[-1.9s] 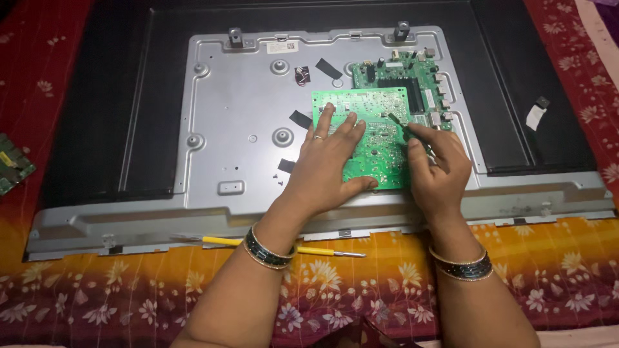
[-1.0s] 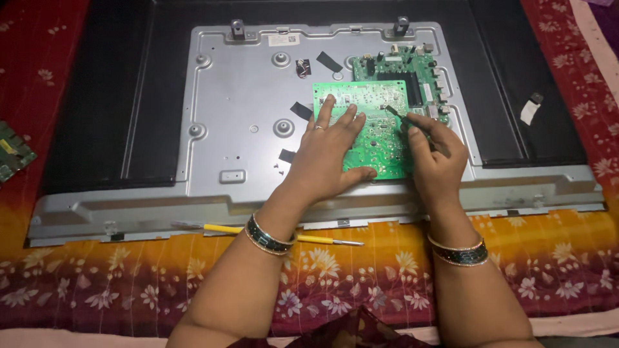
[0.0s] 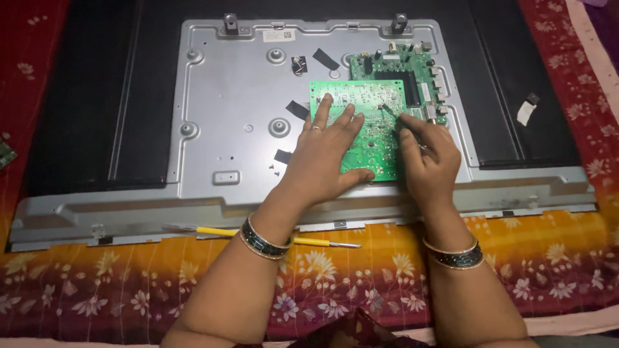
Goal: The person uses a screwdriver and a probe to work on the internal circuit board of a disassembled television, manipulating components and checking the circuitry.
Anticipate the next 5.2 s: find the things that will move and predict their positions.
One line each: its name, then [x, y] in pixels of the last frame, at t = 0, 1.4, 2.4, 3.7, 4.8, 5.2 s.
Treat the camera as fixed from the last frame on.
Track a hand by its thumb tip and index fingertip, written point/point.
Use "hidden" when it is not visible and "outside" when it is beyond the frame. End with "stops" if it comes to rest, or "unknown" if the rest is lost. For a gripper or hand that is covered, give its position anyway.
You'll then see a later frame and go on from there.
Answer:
dark green-handled metal probe tool: [405, 128] [397, 127] [416, 120] [407, 124] [402, 135] [411, 120]
right hand: [405, 132]/[404, 117] [396, 134]/[396, 118] [420, 126]/[417, 110] [405, 128]/[408, 113] [397, 133]/[397, 117] [413, 128]/[412, 110]

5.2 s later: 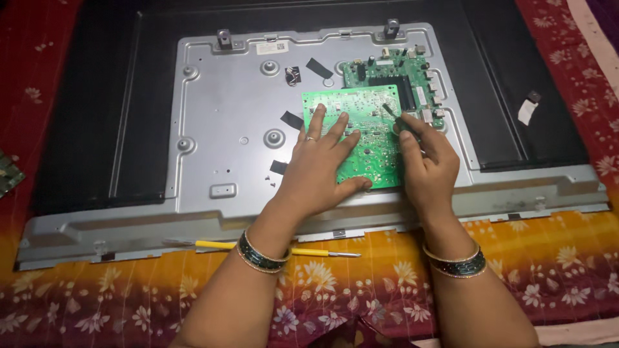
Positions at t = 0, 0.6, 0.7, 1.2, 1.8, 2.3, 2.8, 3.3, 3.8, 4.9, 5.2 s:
dark green-handled metal probe tool: [404, 127] [390, 137] [394, 136] [394, 129] [394, 130] [454, 145] [424, 153] [416, 156] stops
right hand: [406, 135]/[405, 117] [384, 143]/[385, 121] [390, 139]/[393, 119] [400, 138]/[396, 117] [396, 139]/[393, 119] [434, 137]/[436, 128] [404, 144]/[401, 136] [394, 146]/[390, 137] stops

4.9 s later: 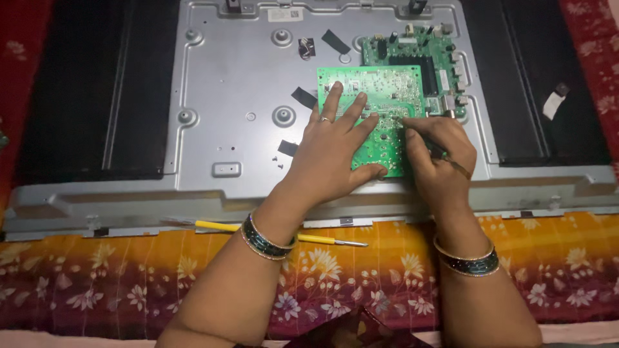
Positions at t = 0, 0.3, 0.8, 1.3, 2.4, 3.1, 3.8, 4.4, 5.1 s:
dark green-handled metal probe tool: [433, 146] [437, 144] [436, 146] [436, 147] [430, 148] [427, 144] [427, 139] [428, 133] [429, 133]
right hand: [413, 133]/[408, 122] [414, 133]/[410, 122] [413, 134]/[409, 122] [414, 134]/[408, 123] [407, 135]/[402, 123] [405, 132]/[404, 118] [405, 130]/[409, 123] [408, 126]/[413, 119] [424, 125]/[416, 114]

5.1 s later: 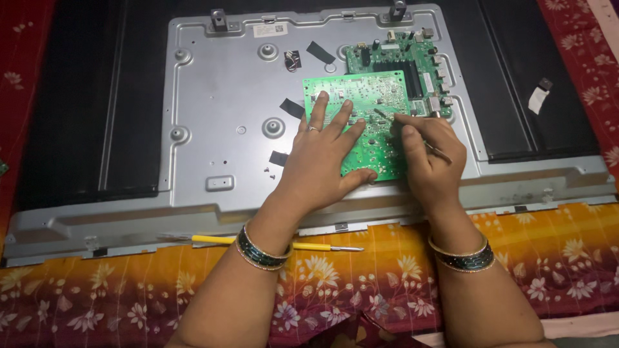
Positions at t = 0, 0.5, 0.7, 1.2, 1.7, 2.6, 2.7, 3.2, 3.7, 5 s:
dark green-handled metal probe tool: [414, 135] [404, 138] [413, 134] [401, 135] [396, 137] [392, 138] [391, 136] [393, 144] [390, 144] [444, 127]
right hand: [408, 128]/[400, 117] [397, 132]/[394, 122] [413, 127]/[406, 118] [394, 133]/[392, 126] [391, 135]/[388, 122] [390, 136]/[386, 125] [389, 136]/[387, 124] [383, 142]/[381, 127] [379, 144]/[378, 128] [424, 120]/[427, 115]

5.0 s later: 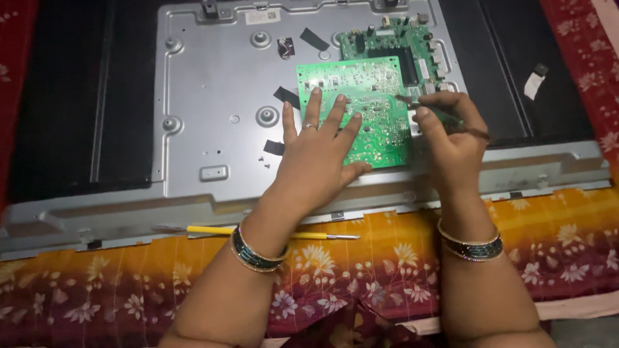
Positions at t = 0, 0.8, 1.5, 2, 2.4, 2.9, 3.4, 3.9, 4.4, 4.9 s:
dark green-handled metal probe tool: [441, 116] [428, 140] [428, 163] [477, 249] [480, 292] [467, 273] [466, 270] [495, 290] [484, 221] [448, 129]
left hand: [368, 170]/[358, 116] [370, 184]/[347, 106] [362, 221]/[359, 152] outside outside outside outside outside [289, 346]/[312, 309] [353, 172]/[350, 130]
right hand: [421, 109]/[424, 104] [406, 135]/[396, 133] [411, 158]/[407, 141] [466, 246]/[465, 230] [466, 282]/[468, 265] [453, 265]/[457, 255] [453, 263]/[452, 253] [483, 285]/[472, 265] [459, 205]/[443, 184] [429, 118]/[424, 109]

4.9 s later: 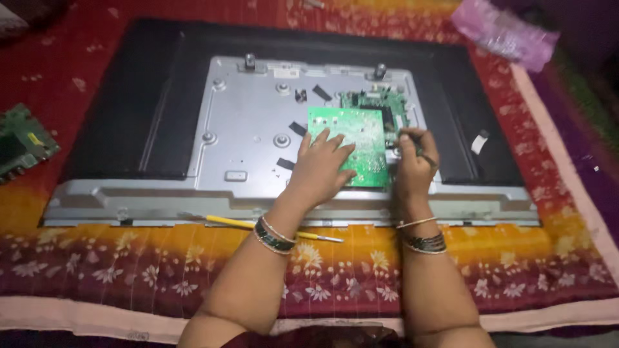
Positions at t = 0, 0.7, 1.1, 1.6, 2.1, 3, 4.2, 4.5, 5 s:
dark green-handled metal probe tool: [417, 148] [383, 129] [382, 130] [383, 130] [382, 128] [383, 128] [393, 134] stops
right hand: [404, 140]/[401, 135] [377, 127]/[378, 119] [375, 129]/[377, 121] [376, 128]/[378, 121] [377, 126]/[379, 117] [379, 125]/[381, 122] [384, 127]/[384, 129] stops

